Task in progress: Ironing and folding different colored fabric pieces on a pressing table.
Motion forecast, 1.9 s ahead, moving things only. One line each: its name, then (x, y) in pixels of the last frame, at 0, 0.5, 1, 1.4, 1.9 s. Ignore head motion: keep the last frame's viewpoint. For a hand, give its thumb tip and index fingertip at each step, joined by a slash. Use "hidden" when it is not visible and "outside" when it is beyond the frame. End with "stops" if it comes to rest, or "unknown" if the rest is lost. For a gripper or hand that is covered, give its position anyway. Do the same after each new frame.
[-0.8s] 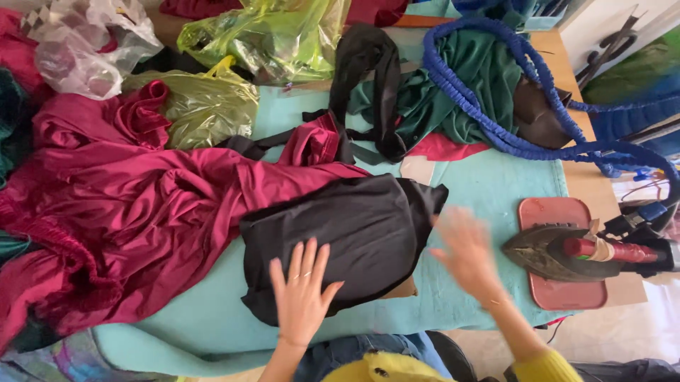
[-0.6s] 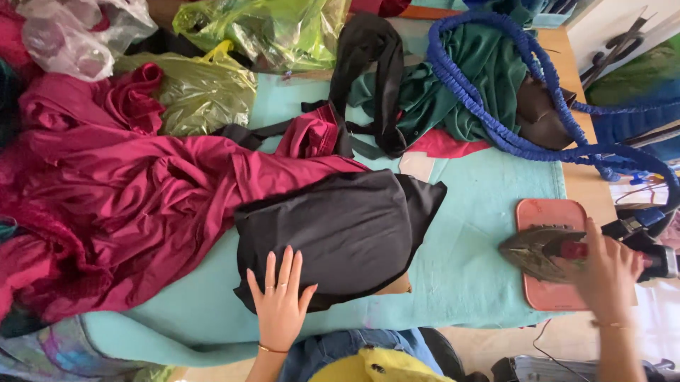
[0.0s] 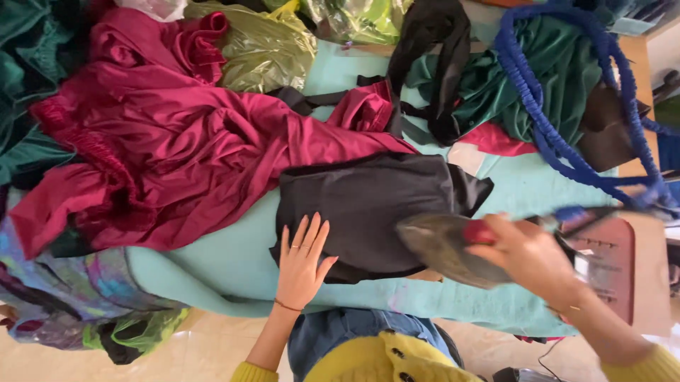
steam iron with red handle: (478, 249) (402, 227) (447, 226) (399, 228) (481, 232)
left hand: (336, 254)/(327, 223) (308, 239)/(312, 235) (307, 239)/(311, 235) (301, 238)/(311, 234) (300, 240)/(309, 238)
right hand: (472, 249)/(483, 223) (370, 239)/(383, 214) (422, 243)/(433, 211) (373, 245)/(387, 218) (455, 240)/(475, 217)

